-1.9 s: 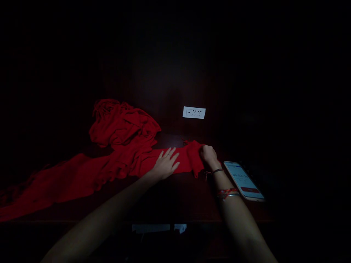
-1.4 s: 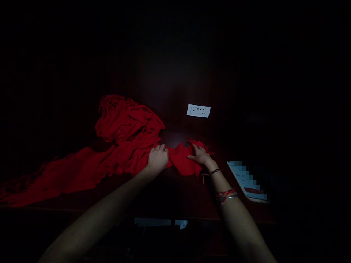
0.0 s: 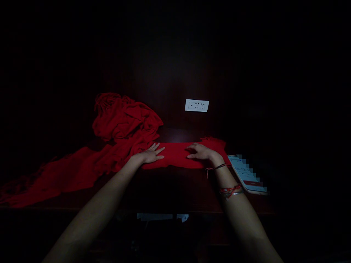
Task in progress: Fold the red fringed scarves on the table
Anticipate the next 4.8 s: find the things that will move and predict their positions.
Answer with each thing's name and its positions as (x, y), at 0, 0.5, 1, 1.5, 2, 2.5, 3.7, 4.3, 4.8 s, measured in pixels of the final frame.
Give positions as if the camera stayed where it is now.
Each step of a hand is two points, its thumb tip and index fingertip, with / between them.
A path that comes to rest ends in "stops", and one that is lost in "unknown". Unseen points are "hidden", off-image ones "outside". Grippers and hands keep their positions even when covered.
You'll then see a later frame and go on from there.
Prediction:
left hand: (163, 157)/(164, 148) (159, 163)/(169, 161) (163, 159)/(169, 158) (163, 154)/(166, 155) (161, 160)/(166, 163) (158, 166)/(167, 169) (177, 160)/(178, 157) unknown
right hand: (188, 157)/(185, 149) (181, 169)/(177, 158) (180, 162)/(177, 159) (185, 154)/(183, 155) (190, 159)/(189, 161) (204, 171)/(196, 168) (208, 176)/(199, 172) (191, 174)/(187, 170) (188, 174)/(188, 172)

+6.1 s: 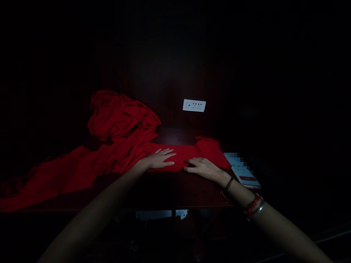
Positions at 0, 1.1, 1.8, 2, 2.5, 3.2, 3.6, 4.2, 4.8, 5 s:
right hand: (193, 169)/(184, 168) (194, 171)/(191, 171) (192, 174)/(187, 163) (195, 167)/(190, 158) (207, 149)/(204, 144) (223, 134)/(220, 133) (244, 112)/(248, 110) (236, 122)/(234, 121) unknown

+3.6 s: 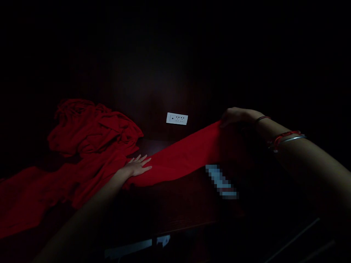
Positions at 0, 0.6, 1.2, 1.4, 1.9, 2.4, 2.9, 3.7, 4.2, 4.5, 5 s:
red fringed scarf: (107, 171) (109, 172) (108, 172) (107, 170) (107, 171) (107, 169) (108, 170) (107, 169) (106, 173) (105, 173) (106, 179)
left hand: (152, 168)/(151, 159) (164, 164)/(162, 156) (165, 162)/(162, 153) (164, 162)/(163, 156) (158, 179)/(162, 167) (154, 186)/(156, 167) (159, 179)/(161, 168) (144, 203)/(164, 187) (140, 228)/(156, 212) (165, 192)/(172, 183) (148, 231)/(170, 199)
right hand: (219, 127)/(222, 125) (214, 135)/(213, 134) unknown

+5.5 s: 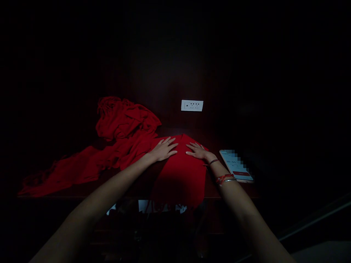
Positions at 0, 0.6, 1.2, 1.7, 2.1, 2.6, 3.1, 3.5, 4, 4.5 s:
left hand: (177, 154)/(178, 146) (176, 149)/(175, 144) (175, 148)/(176, 144) (175, 150)/(171, 151) (170, 143)/(169, 145) (175, 151)/(172, 143) (179, 150)/(176, 143) (179, 139)/(178, 138) (186, 142)/(184, 136) (186, 140)/(182, 135)
right hand: (185, 153)/(186, 145) (190, 145)/(188, 139) (184, 135)/(180, 137) (190, 139)/(192, 133) (195, 148)/(194, 146) (192, 143)/(194, 136) (182, 143)/(184, 136) (187, 141)/(189, 137) (190, 144)/(196, 140) (190, 143)/(193, 140)

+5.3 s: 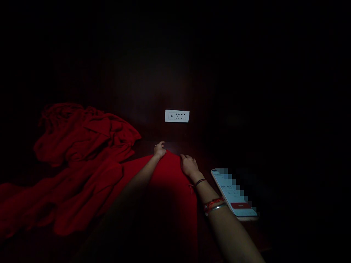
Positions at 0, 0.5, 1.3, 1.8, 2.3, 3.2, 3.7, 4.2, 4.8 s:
red fringed scarf: (95, 191) (94, 190) (91, 190) (91, 188) (91, 188) (93, 187) (94, 186) (93, 187) (84, 189)
left hand: (164, 151)/(165, 143) (170, 160)/(172, 155) (159, 163)/(157, 156) (154, 173)/(152, 165) (153, 173)/(152, 163) (146, 170)/(146, 164) unknown
right hand: (181, 160)/(180, 155) (174, 163)/(178, 156) (170, 163)/(173, 153) (163, 172)/(168, 160) (162, 173)/(167, 159) (170, 162)/(165, 161) (163, 160)/(160, 163) (161, 162)/(160, 158) unknown

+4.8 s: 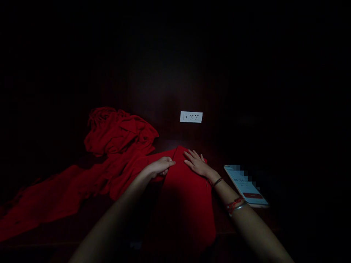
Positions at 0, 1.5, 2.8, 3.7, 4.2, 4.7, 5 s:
red fringed scarf: (126, 172) (128, 175) (128, 176) (126, 173) (122, 172) (132, 175) (139, 172)

